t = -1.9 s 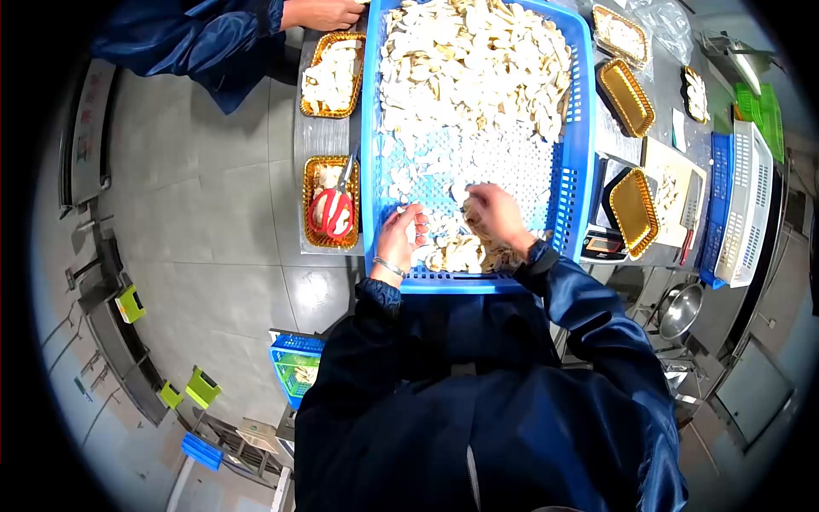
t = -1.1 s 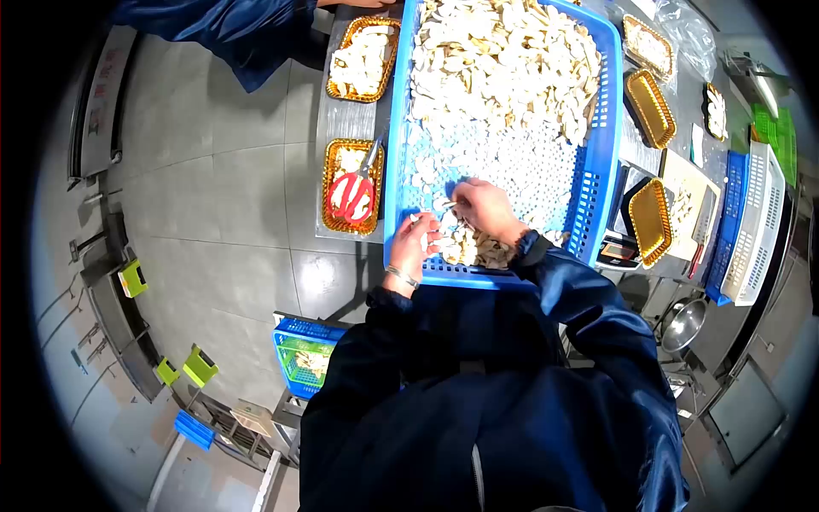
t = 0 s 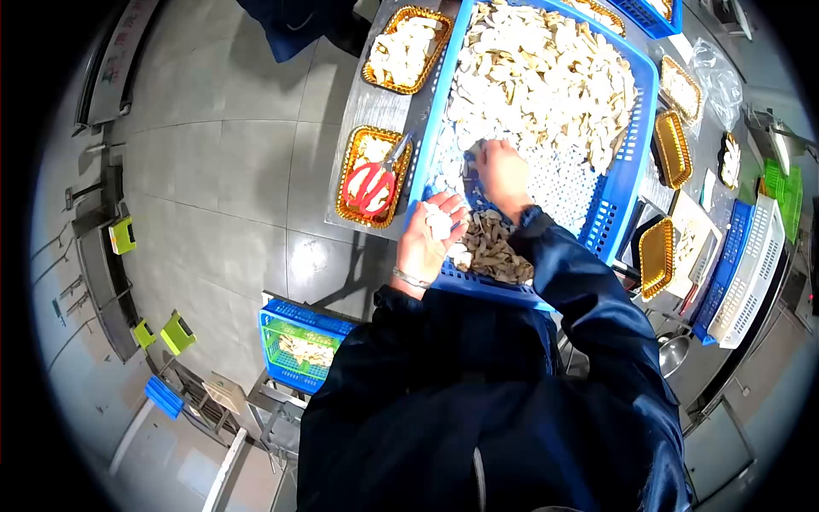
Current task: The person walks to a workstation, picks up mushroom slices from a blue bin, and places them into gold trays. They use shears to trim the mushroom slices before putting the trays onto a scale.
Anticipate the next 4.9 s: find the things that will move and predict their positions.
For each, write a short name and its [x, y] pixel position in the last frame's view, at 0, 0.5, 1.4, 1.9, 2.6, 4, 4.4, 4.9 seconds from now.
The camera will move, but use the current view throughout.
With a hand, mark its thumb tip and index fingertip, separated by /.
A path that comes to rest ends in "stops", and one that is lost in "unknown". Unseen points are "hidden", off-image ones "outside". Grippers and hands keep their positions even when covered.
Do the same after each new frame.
handful of mushroom slices: [438, 221] [455, 225] [446, 222] [465, 221] [469, 229] [473, 236] [474, 236] [475, 223]
left hand: [419, 198]/[448, 192] [435, 196]/[454, 194] [433, 194]/[447, 194] [463, 192]/[472, 189] [463, 199]/[471, 202] [476, 209]/[476, 206] [475, 210]/[478, 207] [459, 194]/[472, 197]
right hand: [480, 152]/[490, 150] [495, 201]/[497, 198] [454, 152]/[455, 139] [531, 166]/[522, 144] [526, 181]/[524, 183] [525, 209]/[533, 207] [538, 208]/[537, 203] [513, 208]/[515, 204]

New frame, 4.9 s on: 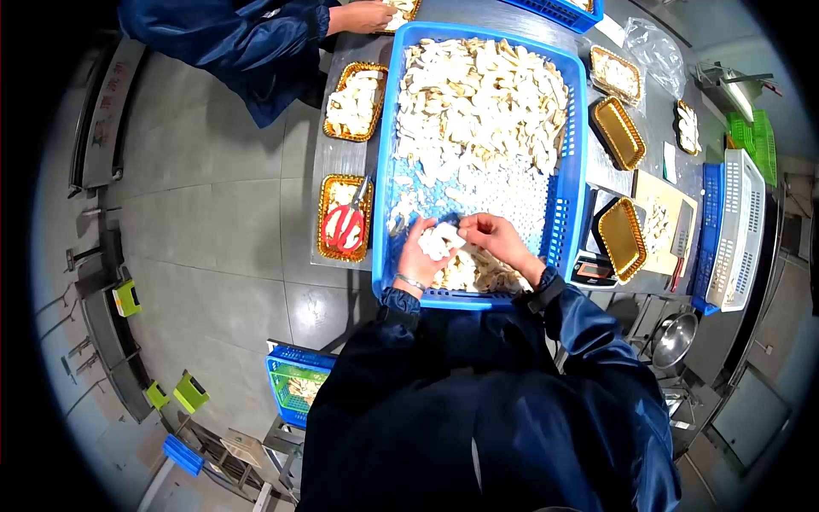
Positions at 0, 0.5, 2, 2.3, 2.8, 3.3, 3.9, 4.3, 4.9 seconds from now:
handful of mushroom slices: [439, 241] [416, 239] [473, 227] [586, 248] [625, 240] stops
left hand: [419, 218]/[433, 219] [404, 220]/[413, 214] [464, 197]/[484, 203] [583, 220]/[595, 226] [612, 236]/[610, 229] [504, 239]/[512, 238] [419, 224]/[430, 224] [428, 224]/[431, 221] [414, 211]/[424, 211]
right hand: [470, 221]/[473, 218] [450, 178]/[448, 161] [530, 229]/[526, 229] [635, 249]/[628, 247] [646, 258]/[641, 255] [537, 219]/[528, 219] [457, 212]/[459, 219] [471, 189]/[476, 192] [433, 185]/[445, 188]

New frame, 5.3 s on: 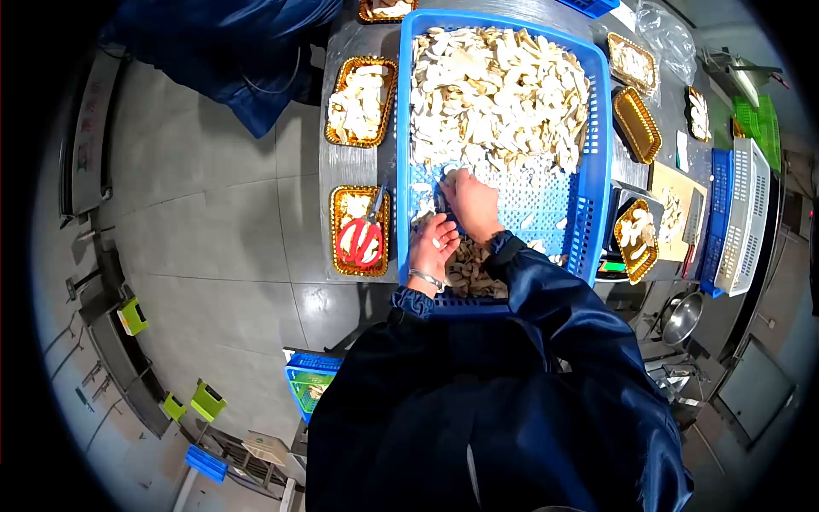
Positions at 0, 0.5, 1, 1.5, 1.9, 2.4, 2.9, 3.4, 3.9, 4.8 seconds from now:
red-handled shears: [366, 230] [366, 230] [366, 230] [366, 230] [366, 230] [366, 230] [366, 230] [363, 235] [367, 230] [410, 289]
handful of mushroom slices: [438, 242] [445, 241] [453, 239] [451, 235] [447, 236] [443, 252] [441, 252] [332, 267] stops
left hand: [435, 215]/[443, 214] [441, 218]/[444, 216] [458, 219]/[457, 215] [465, 228]/[467, 226] [462, 233]/[464, 236] [463, 256]/[463, 258] [459, 253]/[456, 249] [337, 271]/[332, 255] [331, 261]/[325, 252] [333, 254]/[333, 239]
right hand: [449, 182]/[461, 181] [476, 185]/[484, 185] [468, 219]/[468, 220] [479, 219]/[484, 229] [471, 219]/[474, 231] [494, 208]/[498, 224] [468, 250]/[466, 239] [364, 244]/[362, 245] [357, 234]/[370, 243] [399, 303]/[410, 294]

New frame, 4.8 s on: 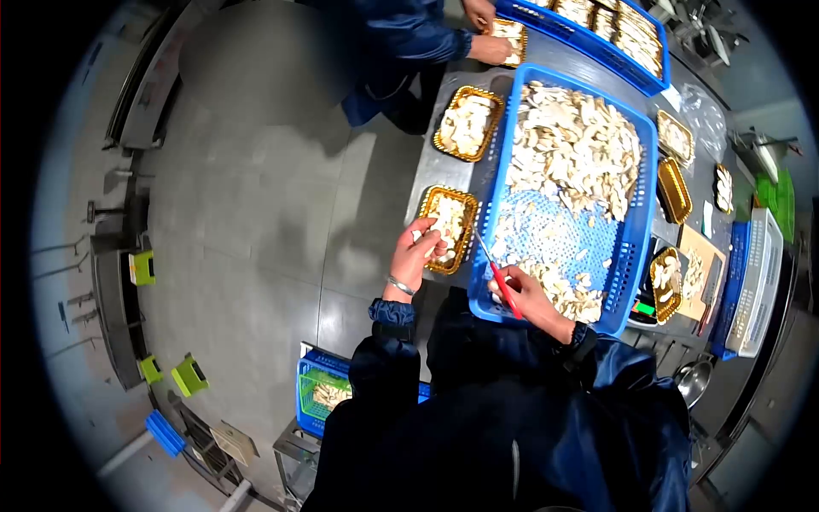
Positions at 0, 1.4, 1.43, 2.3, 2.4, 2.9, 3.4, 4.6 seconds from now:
red-handled shears: [498, 275] [492, 277] [480, 273] [448, 222] stops
handful of mushroom slices: [426, 239] [452, 278] [444, 280] [456, 254] [479, 256] [517, 266] [509, 262] [523, 266]
left hand: [437, 229]/[436, 219] [450, 267]/[453, 260] [442, 267]/[445, 260] [456, 236]/[461, 231] [480, 236]/[484, 234] [522, 244]/[524, 245] [506, 240]/[514, 244] [527, 250]/[528, 246]
right hand: [490, 282]/[495, 281] [487, 274]/[496, 278] [475, 267]/[485, 271] [540, 229]/[535, 220] [558, 229]/[555, 220] [556, 235]/[558, 232] [560, 222]/[560, 212] [574, 242]/[576, 233]

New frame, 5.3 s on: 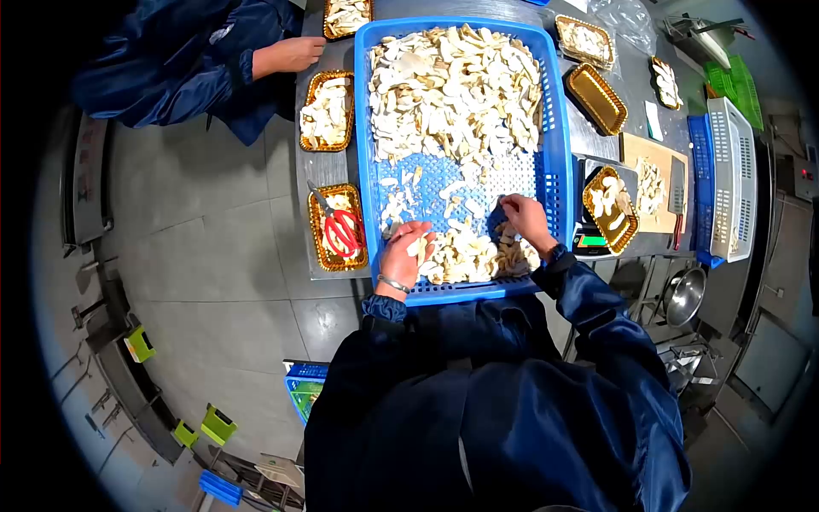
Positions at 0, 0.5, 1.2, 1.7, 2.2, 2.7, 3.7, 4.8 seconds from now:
handful of mushroom slices: [417, 248] [415, 251] [442, 242] [441, 236] [429, 239] [439, 237] [431, 242] [430, 243]
left hand: [417, 229]/[417, 222] [413, 229]/[414, 223] [439, 223]/[440, 212] [432, 207]/[443, 209] [429, 218]/[431, 212] [426, 209]/[440, 211] [433, 221]/[431, 215] [419, 217]/[426, 217]
right hand: [504, 203]/[503, 200] [466, 190]/[460, 185] [490, 166]/[490, 162] [479, 166]/[480, 161] [500, 182]/[499, 177] [472, 165]/[472, 160] [480, 187]/[478, 183] [453, 215]/[454, 217]

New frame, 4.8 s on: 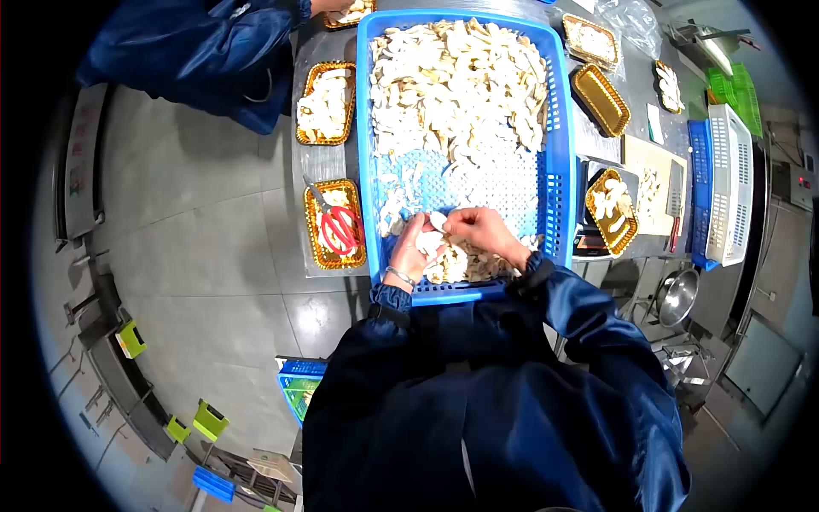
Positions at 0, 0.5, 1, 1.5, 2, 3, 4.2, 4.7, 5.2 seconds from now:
handful of mushroom slices: [430, 242] [445, 238] [445, 237] [439, 238] [441, 231] [434, 244] [411, 246] [418, 242] [419, 242]
left hand: [420, 215]/[427, 215] [429, 207]/[444, 213] [441, 210]/[446, 209] [437, 210]/[440, 211] [427, 205]/[442, 207] [428, 216]/[432, 215] [395, 217]/[405, 223] [405, 209]/[414, 216] [408, 211]/[415, 219]
right hand: [454, 214]/[455, 215] [471, 203]/[471, 200] [487, 190]/[492, 185] [492, 202]/[493, 193] [466, 205]/[469, 202] [485, 204]/[494, 202] [462, 168]/[455, 152] [480, 191]/[473, 185] [484, 211]/[491, 203]

